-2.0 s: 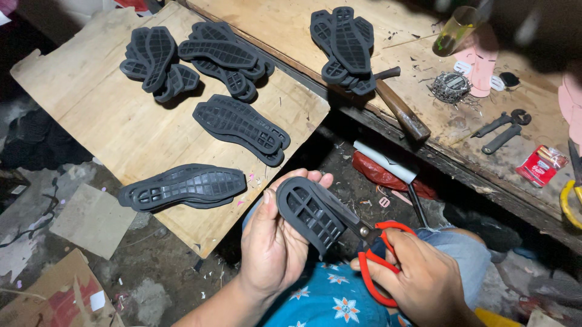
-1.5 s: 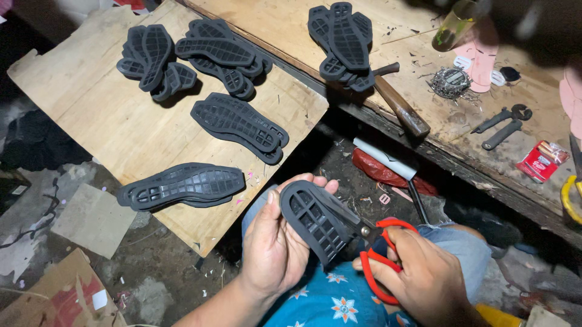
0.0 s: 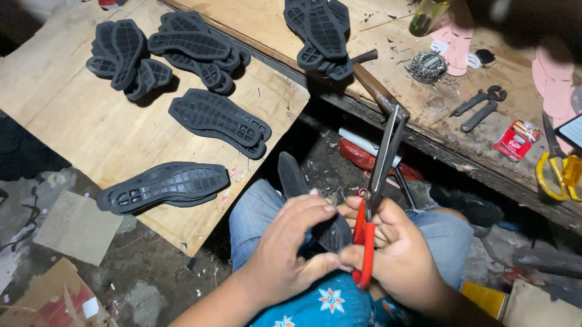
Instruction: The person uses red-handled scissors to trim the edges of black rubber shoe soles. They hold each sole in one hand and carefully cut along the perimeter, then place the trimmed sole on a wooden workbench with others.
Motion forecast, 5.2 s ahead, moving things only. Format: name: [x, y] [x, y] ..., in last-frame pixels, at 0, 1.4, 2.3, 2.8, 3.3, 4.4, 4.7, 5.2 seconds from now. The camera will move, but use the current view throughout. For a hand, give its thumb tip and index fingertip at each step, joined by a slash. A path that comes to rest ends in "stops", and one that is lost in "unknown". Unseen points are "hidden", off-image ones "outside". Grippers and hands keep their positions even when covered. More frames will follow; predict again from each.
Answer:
black rubber shoe sole: [314, 211] [236, 164] [240, 166] [244, 170] [242, 172] [224, 168] [249, 170] [245, 184]
red-handled scissors: [372, 200] [363, 235] [361, 235] [360, 236] [363, 229] [351, 240] [357, 237] [350, 242]
left hand: [342, 263]/[326, 212] [250, 182]/[250, 167] [262, 188]/[264, 176] [267, 192]/[273, 182] [260, 196]/[264, 184] [238, 182]/[239, 169] [267, 192]/[266, 169] [262, 197]/[274, 189]
right hand: [347, 254]/[351, 203] [370, 277]/[382, 242] [368, 274]/[381, 238] [372, 265]/[377, 238] [368, 265]/[368, 244] [355, 273]/[350, 242] [356, 272]/[354, 243] [354, 291]/[351, 242]

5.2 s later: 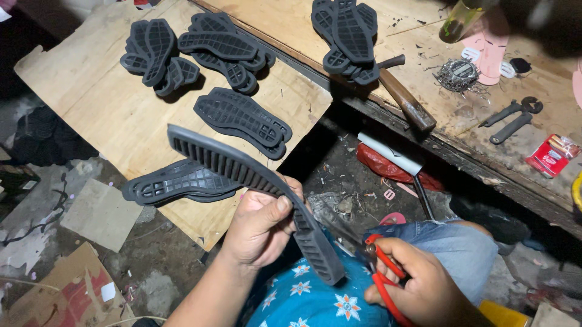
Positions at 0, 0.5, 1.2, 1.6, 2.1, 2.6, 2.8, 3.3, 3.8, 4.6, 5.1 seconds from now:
black rubber shoe sole: [268, 186] [273, 193] [278, 186] [285, 185] [295, 195] [309, 201] [312, 203] [322, 210] [328, 216] [310, 227] [315, 233]
left hand: [285, 200]/[296, 192] [290, 205]/[287, 196] [303, 201]/[302, 191] [294, 201]/[298, 171] [297, 204]/[308, 193] [312, 209]/[322, 195] [312, 209]/[326, 199] [316, 213]/[333, 205] [323, 216]/[340, 214] [297, 206]/[302, 189] [303, 216]/[316, 205]
right hand: [370, 301]/[369, 251] [375, 297]/[368, 266] [377, 287]/[365, 262] [379, 285]/[372, 268] [365, 297]/[356, 263] [366, 282]/[353, 267] [365, 283]/[355, 267] [368, 279]/[356, 260] [370, 276]/[359, 259] [386, 296]/[366, 258] [371, 301]/[353, 265]

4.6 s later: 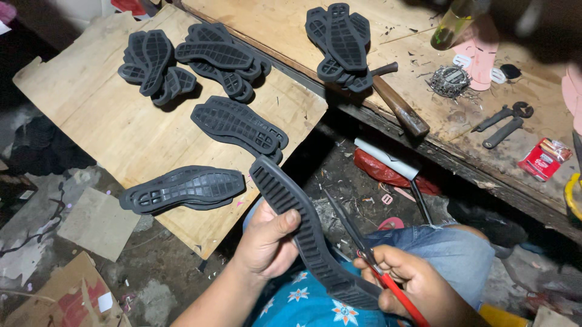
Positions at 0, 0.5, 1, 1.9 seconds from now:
red-handled scissors: [369, 258] [359, 263] [358, 264] [367, 256]
left hand: [294, 214]/[298, 197] [300, 223]/[313, 212] [299, 222]/[312, 209] [303, 221]/[314, 202]
right hand: [384, 302]/[364, 264] [369, 307]/[351, 271] [362, 307]/[351, 275] [373, 281]/[365, 263]

